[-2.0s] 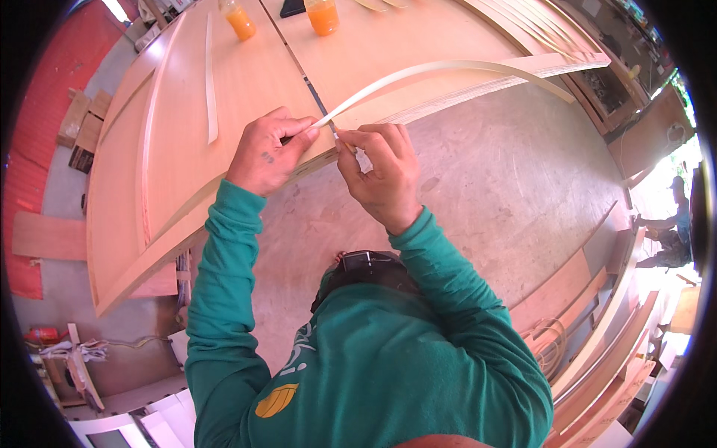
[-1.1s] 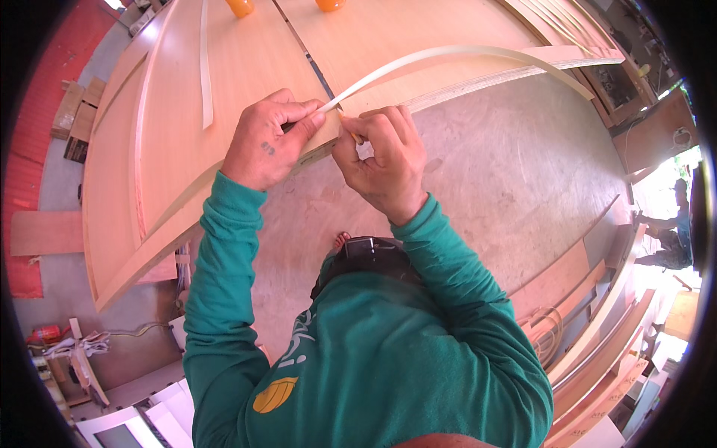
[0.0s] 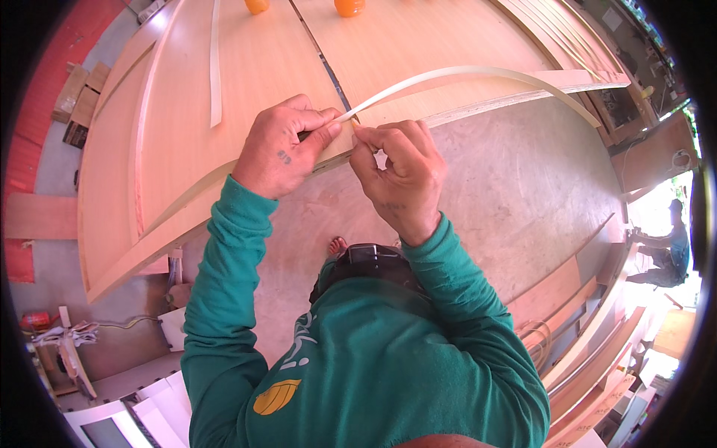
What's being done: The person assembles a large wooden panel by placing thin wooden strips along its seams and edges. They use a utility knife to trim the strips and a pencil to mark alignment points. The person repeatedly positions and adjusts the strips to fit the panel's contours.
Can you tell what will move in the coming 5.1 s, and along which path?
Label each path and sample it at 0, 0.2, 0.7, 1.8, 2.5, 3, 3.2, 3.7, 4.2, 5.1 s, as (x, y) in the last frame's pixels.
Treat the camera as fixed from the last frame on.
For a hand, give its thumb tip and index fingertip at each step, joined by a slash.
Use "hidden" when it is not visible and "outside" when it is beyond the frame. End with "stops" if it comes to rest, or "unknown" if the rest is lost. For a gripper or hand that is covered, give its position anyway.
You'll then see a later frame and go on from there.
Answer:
long pale edge-banding strip: (352, 113) (352, 112) (351, 113) (345, 114) (342, 102) stops
orange pencil: (358, 127) (356, 123) (362, 125) (374, 103) (369, 101) stops
right hand: (362, 144)/(363, 140) (363, 140)/(364, 136) (370, 141)/(370, 130) (378, 114)/(377, 99) (374, 106)/(374, 96) (370, 110)/(367, 98) stops

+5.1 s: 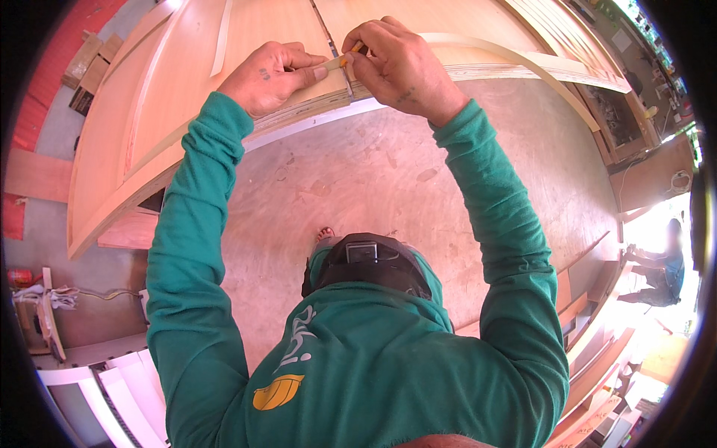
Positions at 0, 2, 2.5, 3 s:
long pale edge-banding strip: (333, 65) (338, 72) (334, 44) (190, 404)
left hand: (327, 74)/(327, 68) (323, 85)/(325, 80) (316, 54)/(317, 59) (235, 372)/(236, 369)
right hand: (354, 59)/(355, 50) (384, 44)/(389, 43) (392, 19)/(402, 19) (249, 312)/(243, 281)

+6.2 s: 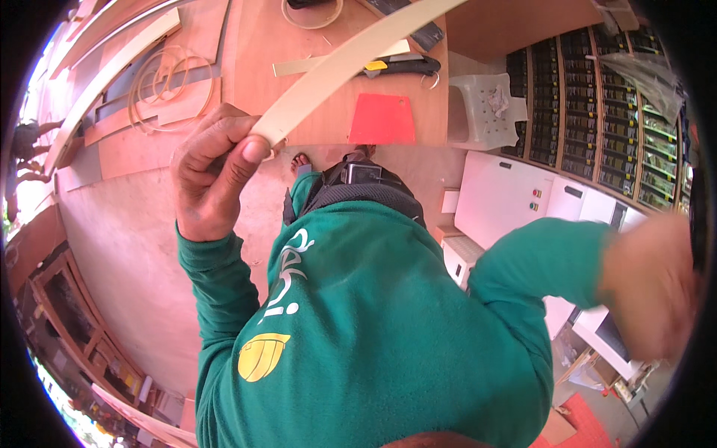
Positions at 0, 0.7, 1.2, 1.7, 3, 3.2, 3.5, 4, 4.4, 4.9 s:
long pale edge-banding strip: (280, 121) (351, 181) (356, 188) (383, 197) (376, 140) (382, 133) (388, 127) (406, 111) (441, 133) (437, 103)
red plastic scraper card: (383, 120) (381, 136) (367, 19) stops
short tan edge-banding offcut: (314, 64) (314, 64) (314, 64) (314, 64) (432, 179) (436, 184) (438, 168) (492, 136) (460, 135) (421, 146)
left hand: (268, 145)/(271, 133) (329, 193)/(333, 177) (332, 203)/(336, 186) (363, 208)/(367, 194) (360, 149)/(365, 154) (368, 138)/(370, 145) (379, 135)/(379, 140) (396, 125)/(400, 127) (435, 141)/(432, 143) (419, 123)/(416, 121)
right hand: (644, 178)/(658, 155) (390, 135)/(405, 115) (417, 50)/(423, 62) (415, 68)/(420, 57) (485, 176)/(489, 160) (478, 188)/(492, 168) (474, 181)/(493, 162) (527, 189)/(530, 178) (500, 178)/(501, 168) (425, 198)/(431, 191)

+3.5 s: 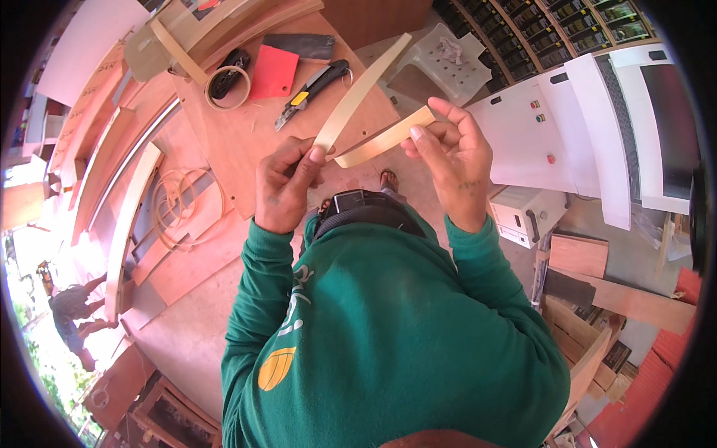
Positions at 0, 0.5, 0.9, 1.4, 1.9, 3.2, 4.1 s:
long pale edge-banding strip: (326, 139) (331, 118) (369, 113) (352, 94) (344, 66) (343, 106) (361, 156)
short tan edge-banding offcut: (384, 141) (427, 82) (405, 102) (376, 134) (361, 129) (394, 127) (418, 111)
left hand: (320, 149)/(329, 152) (329, 133)/(338, 131) (365, 123)/(372, 126) (346, 120)/(351, 118) (337, 102)/(346, 93) (337, 118)/(336, 114) (351, 173)/(350, 169)
right hand: (417, 130)/(428, 103) (489, 102)/(485, 91) (464, 111)/(459, 103) (411, 172)/(413, 164) (381, 178)/(383, 168) (390, 129)/(375, 133) (437, 100)/(423, 107)

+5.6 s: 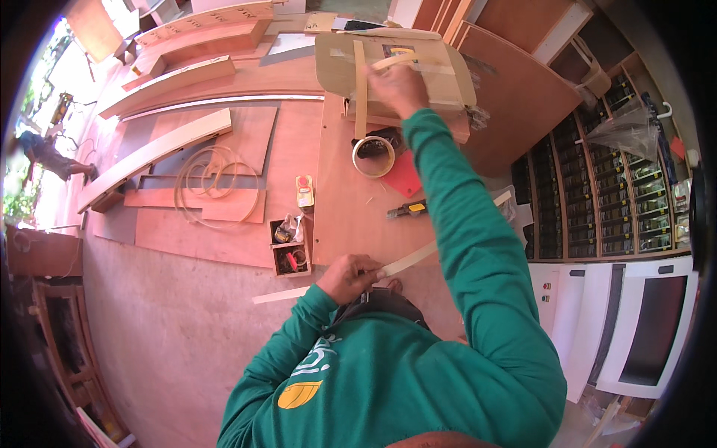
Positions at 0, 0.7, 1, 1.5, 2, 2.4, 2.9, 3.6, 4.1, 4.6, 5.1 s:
long pale edge-banding strip: (394, 268) (398, 267) (395, 260) (402, 264) (408, 275) (399, 270) (402, 268) (421, 261) (421, 256) (406, 255) (399, 250)
longer tan edge-banding offcut: (361, 87) (460, 147) (537, 228) (566, 278) (554, 272) (534, 266) (493, 273) (444, 276) (451, 280) (468, 288) (485, 284)
left hand: (383, 274)/(385, 274) (387, 273)/(387, 275) (383, 267)/(383, 268) (396, 274)/(388, 277) (402, 284)/(399, 283) (395, 278)/(390, 276) (397, 274)/(393, 274) (415, 271)/(417, 268) (411, 269)/(414, 267) (401, 263)/(402, 262) (395, 257)/(393, 256)
right hand: (370, 73)/(387, 83) (454, 156)/(446, 145) (527, 234)/(527, 219) (563, 280)/(561, 271) (562, 284)/(560, 277) (544, 278)/(542, 270) (500, 279)/(500, 266) (450, 283)/(446, 275) (461, 286)/(456, 281) (462, 294)/(454, 291) (488, 286)/(478, 272)

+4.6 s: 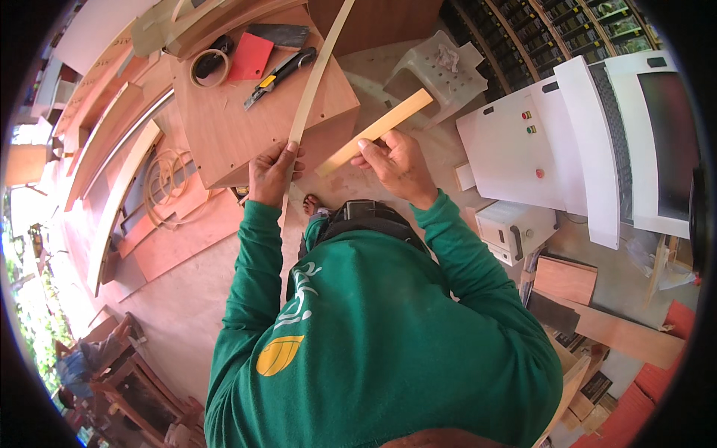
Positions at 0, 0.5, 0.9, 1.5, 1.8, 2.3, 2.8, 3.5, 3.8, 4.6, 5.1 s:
long pale edge-banding strip: (296, 134) (288, 134) (286, 129) (303, 133) (306, 123) (312, 107) (305, 128) (301, 137) (291, 131) (292, 122) (308, 126)
longer tan edge-banding offcut: (375, 131) (390, 115) (412, 99) (360, 116) (326, 138) (325, 132) (350, 114) (353, 99) (330, 118) (276, 161) (287, 169)
left hand: (292, 144)/(300, 143) (284, 142)/(289, 143) (283, 140)/(287, 140) (298, 140)/(306, 141) (298, 139)/(308, 149) (301, 134)/(311, 140) (302, 139)/(309, 141) (295, 146)/(303, 149) (285, 143)/(295, 146) (279, 142)/(292, 146) (286, 158)/(302, 164)
right hand: (364, 139)/(359, 142) (385, 113)/(370, 106) (408, 97)/(390, 90) (374, 118)/(363, 118) (343, 158)/(339, 165) (320, 134)/(324, 130) (348, 119)/(346, 125) (372, 72)/(362, 74) (354, 69)/(348, 69) (280, 173)/(286, 177) (308, 123)/(303, 129)

